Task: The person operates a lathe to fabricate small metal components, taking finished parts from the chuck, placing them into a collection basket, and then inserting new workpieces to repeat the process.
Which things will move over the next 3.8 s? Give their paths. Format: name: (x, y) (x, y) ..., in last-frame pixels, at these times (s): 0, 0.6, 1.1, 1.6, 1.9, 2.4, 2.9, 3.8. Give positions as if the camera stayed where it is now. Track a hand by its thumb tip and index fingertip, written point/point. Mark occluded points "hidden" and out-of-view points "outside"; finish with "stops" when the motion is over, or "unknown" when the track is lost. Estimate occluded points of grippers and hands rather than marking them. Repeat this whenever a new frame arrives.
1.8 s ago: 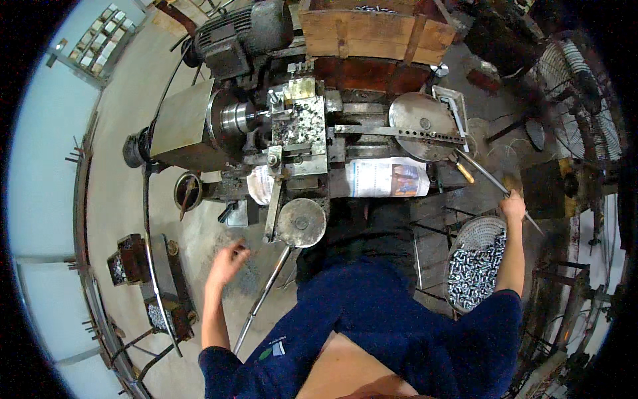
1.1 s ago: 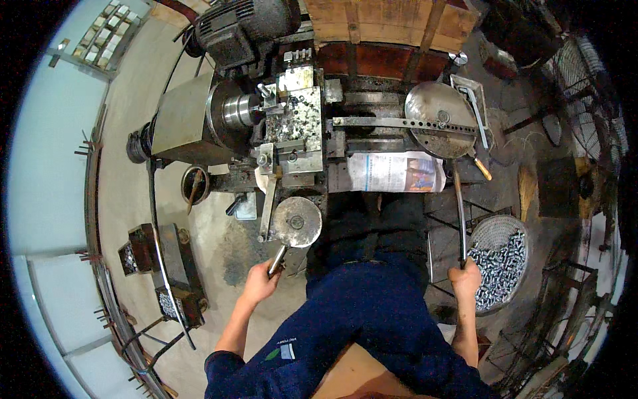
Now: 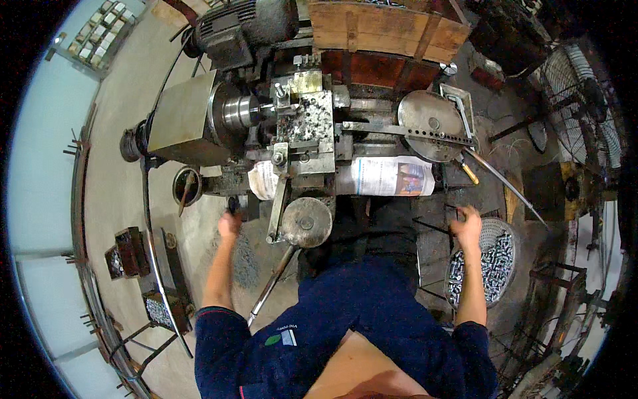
long curved collet clamping lever: (152, 247) (152, 247) (150, 247) (161, 248) (171, 247) (165, 244) (157, 235) (159, 233)
small metal workpiece: (266, 107) (266, 107) (259, 105) (253, 107) (277, 90) hidden hidden hidden
left hand: (238, 210)/(231, 214) (238, 210)/(230, 209) (156, 223)/(150, 219) (169, 253)/(172, 264) (187, 259)/(183, 265) (170, 246)/(174, 249) (166, 232)/(163, 234) (169, 236)/(160, 231)
right hand: (456, 221)/(460, 207) (440, 190)/(440, 171) (278, 130)/(276, 117) (266, 125)/(265, 121) (281, 102)/(286, 96) (484, 114)/(486, 91) (469, 255)/(471, 254) (470, 237)/(471, 237)

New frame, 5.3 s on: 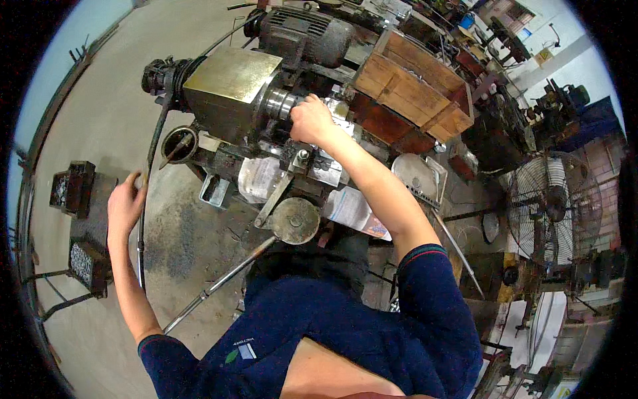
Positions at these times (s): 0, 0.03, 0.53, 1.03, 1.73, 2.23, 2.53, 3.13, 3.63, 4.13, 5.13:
long steel carriage feed lever: (459, 251) (459, 251) (459, 251) (459, 251) (459, 245) (414, 274) (405, 275) (456, 248) (461, 252) stops
steel cross-slide lever with round disc: (219, 282) (219, 282) (219, 282) (219, 282) (219, 282) (236, 266) (239, 261) (229, 273) stops
long curved collet clamping lever: (144, 199) (144, 199) (142, 209) (104, 194) (115, 193) (115, 193) (115, 193) (115, 193) (115, 193) (115, 193) (135, 182)
short black switch handle: hidden hidden hidden hidden (196, 177) (221, 185) (221, 185) (208, 184) (210, 185) hidden hidden
lathe carriage with tool posts: (327, 158) (327, 158) (327, 158) (327, 158) (327, 158) (332, 141) (328, 141) (319, 142) (326, 147) stops
small metal workpiece: (297, 109) (297, 108) (298, 109) (300, 110) (284, 114) (284, 114) (284, 114) (284, 114) (284, 114) (290, 111) hidden
left hand: (142, 187)/(137, 172) (139, 195)/(132, 181) (150, 218)/(139, 213) (101, 199)/(99, 196) (195, 189)/(193, 187) (247, 271)/(244, 259) (248, 265)/(247, 260) (204, 193)/(198, 186) (212, 194)/(202, 193) (146, 162)/(143, 156) (139, 190)/(136, 191)
right hand: (301, 131)/(304, 125) (300, 130)/(303, 124) (296, 128)/(300, 119) (298, 128)/(298, 120) (446, 237)/(451, 227) (407, 296)/(413, 294) (390, 298)/(397, 296) (449, 254)/(461, 247) (417, 259)/(424, 248) (311, 137)/(311, 126) (429, 144)/(435, 122)

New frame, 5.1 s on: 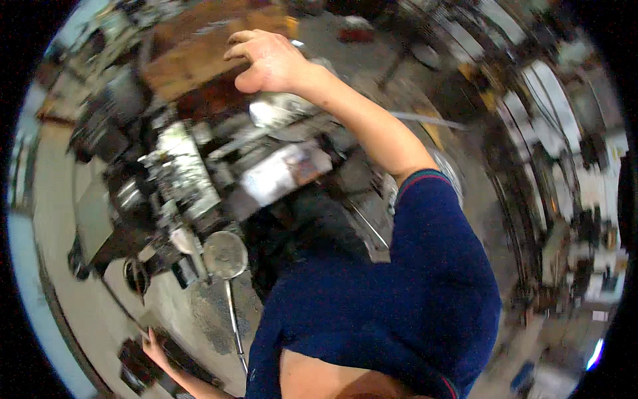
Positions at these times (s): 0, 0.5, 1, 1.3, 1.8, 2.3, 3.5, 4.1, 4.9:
long steel carriage feed lever: (419, 118) (419, 118) (419, 118) (419, 118) (419, 118) (419, 118) (419, 118) (405, 117) (374, 185)
long curved collet clamping lever: (142, 329) (133, 326) (141, 347) stops
small metal workpiece: hidden (402, 186) (359, 161) (199, 233) (177, 249) (143, 183) (152, 176) stops
left hand: (148, 330)/(149, 331) (143, 325)/(145, 325) (144, 302)/(136, 295) (193, 231)/(212, 238) (180, 248)/(187, 255) (125, 293)/(123, 286) (152, 322)/(147, 320) (179, 289)/(173, 283) (245, 310)/(242, 303)
right hand: (246, 79)/(233, 55) (402, 192)/(405, 188) (368, 166)/(365, 162) (235, 243)/(215, 236) (211, 253)/(199, 245) (165, 192)/(161, 184) (174, 179)/(160, 171) (412, 130)/(413, 115) (386, 210)/(391, 204)

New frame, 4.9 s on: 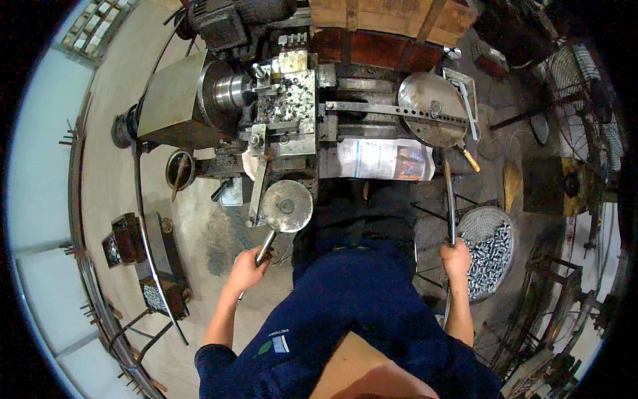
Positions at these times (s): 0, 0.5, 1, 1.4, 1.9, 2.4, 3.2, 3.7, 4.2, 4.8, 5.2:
long steel carriage feed lever: (452, 221) (509, 171) (513, 179) stops
steel cross-slide lever with round disc: (257, 261) (250, 276) stops
long curved collet clamping lever: (145, 239) (145, 239) (145, 239) (145, 239) (161, 228) (155, 223) (149, 219) (159, 248) (159, 248) (159, 248) (163, 241)
small metal workpiece: (255, 90) (255, 90) (255, 90) (255, 90) (236, 91) hidden hidden hidden hidden hidden hidden
small metal workpiece: hidden hidden hidden hidden hidden hidden (450, 235) (412, 178) (284, 184) (243, 88) (251, 85)
left hand: (268, 262)/(269, 254) (222, 200)/(214, 195) (231, 195)/(222, 194) (177, 199)/(173, 193) (174, 237)/(164, 245) (165, 224)/(166, 227) (157, 222)/(158, 225) (203, 179)/(210, 170) (279, 172)/(286, 190) (157, 246)/(150, 237) (165, 254)/(159, 252)
right hand: (447, 249)/(453, 246) (499, 178)/(515, 165) (466, 191)/(473, 174) (276, 115)/(270, 97) (248, 113)/(248, 107) (362, 19)/outside (453, 234)/(458, 233) (422, 207)/(412, 187) (301, 216)/(288, 198) (257, 106)/(257, 96) (261, 105)/(262, 95)

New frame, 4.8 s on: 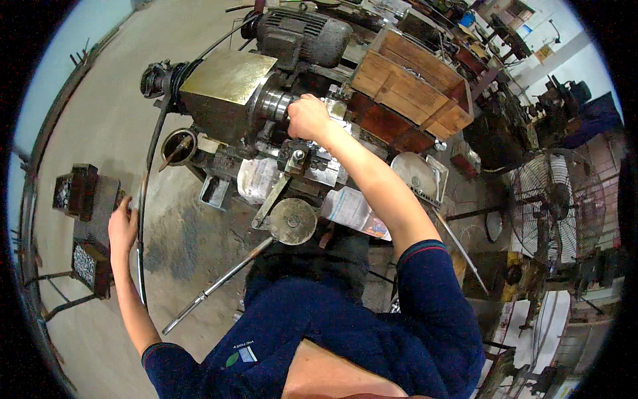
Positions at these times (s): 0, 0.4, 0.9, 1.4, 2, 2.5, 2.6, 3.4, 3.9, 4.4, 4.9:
long steel carriage feed lever: (463, 249) (463, 249) (463, 249) (464, 248) (411, 274) (416, 273) (433, 274) (461, 254) stops
steel cross-slide lever with round disc: (216, 283) (216, 283) (216, 283) (216, 283) (234, 264) (230, 266) (225, 274) stops
long curved collet clamping lever: (141, 204) (137, 206) (116, 193) (116, 193) (116, 193) (116, 193) (116, 193) (116, 193) (116, 193) (139, 195) (140, 187)
short black switch handle: hidden hidden hidden (200, 185) (221, 187) (221, 187) (221, 187) (207, 188) hidden hidden hidden
lathe carriage with tool posts: (321, 158) (321, 158) (321, 158) (321, 158) (335, 143) (335, 142) (339, 142) (326, 144) stops
left hand: (134, 207)/(130, 193) (130, 220)/(124, 215) (151, 188)/(147, 181) (195, 193)/(195, 186) (245, 270)/(245, 262) (241, 270)/(239, 264) (243, 272)/(243, 263) (212, 195)/(202, 194) (160, 168)/(159, 162) (152, 204)/(138, 205) (151, 188)/(150, 190)
right hand: (296, 128)/(299, 121) (298, 129)/(301, 122) (332, 145)/(326, 126) (451, 242)/(456, 230) (399, 301)/(406, 301) (408, 295)/(412, 297) (428, 288)/(432, 289) (415, 267)/(421, 258) (323, 145)/(323, 129) (291, 130)/(292, 123) (415, 110)/(423, 87)

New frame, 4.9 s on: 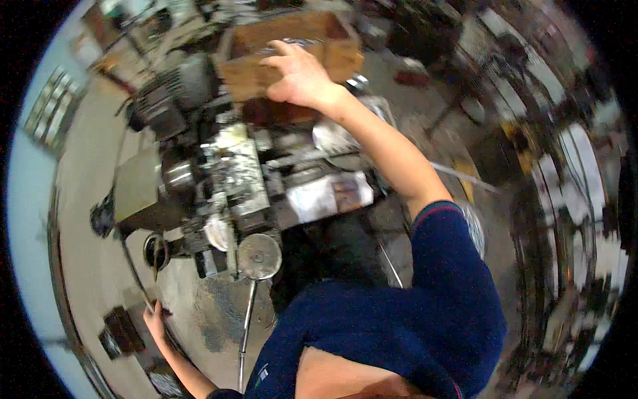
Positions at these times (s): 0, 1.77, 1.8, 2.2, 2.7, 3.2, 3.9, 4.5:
long curved collet clamping lever: (150, 305) (142, 297) (152, 325) (152, 325) (152, 325) (152, 325) (160, 321) (142, 333)
small metal workpiece: hidden (418, 197) (405, 193) (254, 235) (238, 239) (199, 167) stops
left hand: (157, 301)/(159, 302) (149, 294)/(138, 285) (155, 286)/(145, 275) (252, 239)/(255, 241) (238, 245)/(242, 246) (145, 300)/(142, 291) (176, 326)/(167, 326) (146, 337)/(144, 336)
right hand: (280, 87)/(272, 61) (414, 221)/(414, 203) (405, 221)/(404, 201) (280, 264)/(264, 245) (266, 256)/(250, 247) (217, 177)/(215, 170) (212, 179)/(210, 171) (207, 176)/(206, 167)

